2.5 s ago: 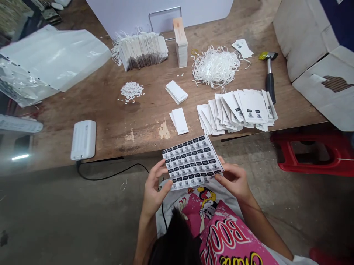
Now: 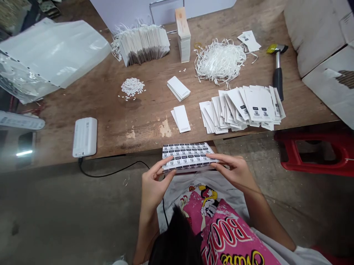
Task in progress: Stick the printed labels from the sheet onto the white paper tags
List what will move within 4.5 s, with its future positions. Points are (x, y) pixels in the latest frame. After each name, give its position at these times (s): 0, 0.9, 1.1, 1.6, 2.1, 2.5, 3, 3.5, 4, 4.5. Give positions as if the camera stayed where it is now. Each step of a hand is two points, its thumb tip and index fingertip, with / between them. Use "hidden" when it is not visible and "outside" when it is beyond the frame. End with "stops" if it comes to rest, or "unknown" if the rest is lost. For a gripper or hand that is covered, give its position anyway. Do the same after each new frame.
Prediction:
printed label sheet: (189, 158) (196, 176) (195, 177) (196, 178) (197, 180) (187, 172) (185, 175) (197, 171) (194, 160) (194, 161)
small printed sticker label: hidden hidden hidden hidden hidden hidden hidden (193, 130) (183, 124) (183, 125)
left hand: (176, 171)/(170, 157) (175, 169)/(171, 169) (177, 166)/(174, 163) (182, 169)/(180, 164) (189, 170)/(188, 171) (191, 169)/(183, 160) (194, 173)/(183, 157) (189, 164)/(185, 144) (189, 153)/(184, 130) (188, 153)/(184, 131)
right hand: (212, 163)/(206, 156) (216, 164)/(210, 160) (215, 163)/(210, 159) (207, 162)/(205, 165) (201, 169)/(200, 174) (196, 167)/(188, 163) (193, 177)/(186, 177) (199, 128)/(196, 128) (186, 120)/(183, 124) (185, 120)/(183, 124)

